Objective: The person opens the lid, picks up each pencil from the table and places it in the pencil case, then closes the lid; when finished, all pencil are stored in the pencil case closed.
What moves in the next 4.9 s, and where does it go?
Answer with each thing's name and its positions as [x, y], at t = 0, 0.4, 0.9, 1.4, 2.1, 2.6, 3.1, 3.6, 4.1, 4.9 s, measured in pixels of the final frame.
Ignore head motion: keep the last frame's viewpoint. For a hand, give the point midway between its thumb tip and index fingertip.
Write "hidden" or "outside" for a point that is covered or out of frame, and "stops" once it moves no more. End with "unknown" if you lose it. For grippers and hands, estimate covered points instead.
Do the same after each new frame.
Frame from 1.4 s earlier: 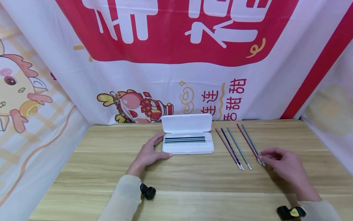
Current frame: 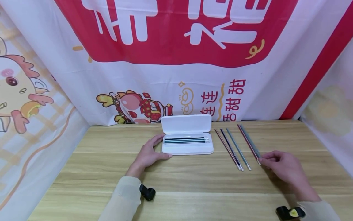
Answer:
green striped pencil: [252, 143] [255, 133] [244, 132] [211, 142] [193, 135] [187, 135] stops
right hand: [259, 158] [264, 150] [256, 148] [231, 145] [210, 133] [204, 133] [203, 133] [203, 134] [209, 133] [237, 145]

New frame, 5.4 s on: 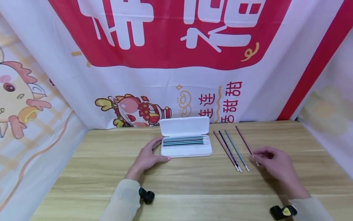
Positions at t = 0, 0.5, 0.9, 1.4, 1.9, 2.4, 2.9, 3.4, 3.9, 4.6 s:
red striped pencil: [247, 145] [246, 145] [243, 145] [242, 146] [244, 145] [244, 140] [243, 134] [230, 137] [212, 138] [193, 140]
right hand: [250, 154] [252, 158] [252, 160] [253, 162] [255, 160] [256, 156] [256, 151] [248, 149] [232, 144] [212, 138]

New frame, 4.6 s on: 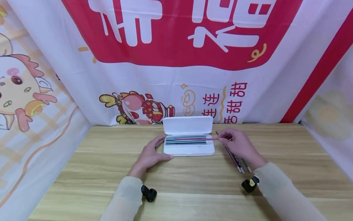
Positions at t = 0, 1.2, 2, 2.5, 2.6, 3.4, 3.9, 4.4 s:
red striped pencil: [197, 139] [188, 144] stops
right hand: [216, 138] [204, 141] [204, 143] [207, 138] [209, 137] [232, 146] [242, 154] [245, 159]

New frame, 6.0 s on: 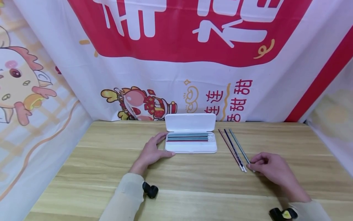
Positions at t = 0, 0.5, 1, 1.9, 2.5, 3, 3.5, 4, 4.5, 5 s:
green striped pencil: [241, 150] [243, 149] [246, 146] [243, 138] [221, 135] [199, 138] [191, 137] stops
right hand: [247, 163] [248, 163] [250, 159] [248, 152] [232, 149] [219, 139] [208, 135] [204, 137] stops

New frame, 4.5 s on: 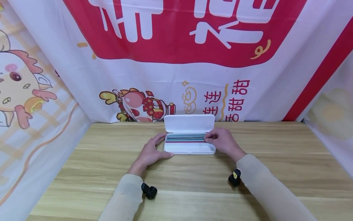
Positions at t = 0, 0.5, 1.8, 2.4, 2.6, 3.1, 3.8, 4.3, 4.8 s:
dark blue pencil: [235, 152] [235, 152] [235, 152] [235, 152] [235, 152] [237, 151] [235, 150] [237, 146] [241, 137]
right hand: [203, 139] [204, 137] [227, 149] [237, 157] [239, 160] [238, 163] [239, 166] [241, 164] [246, 156]

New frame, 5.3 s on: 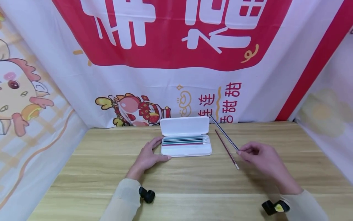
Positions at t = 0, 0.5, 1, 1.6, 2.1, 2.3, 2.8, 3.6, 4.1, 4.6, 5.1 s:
dark blue pencil: [224, 133] [202, 132] [187, 136] [184, 139] stops
right hand: [235, 152] [219, 140] [205, 133] [199, 137] [199, 139] [198, 139] [205, 135] [226, 150] [232, 158] [231, 160] [232, 162]

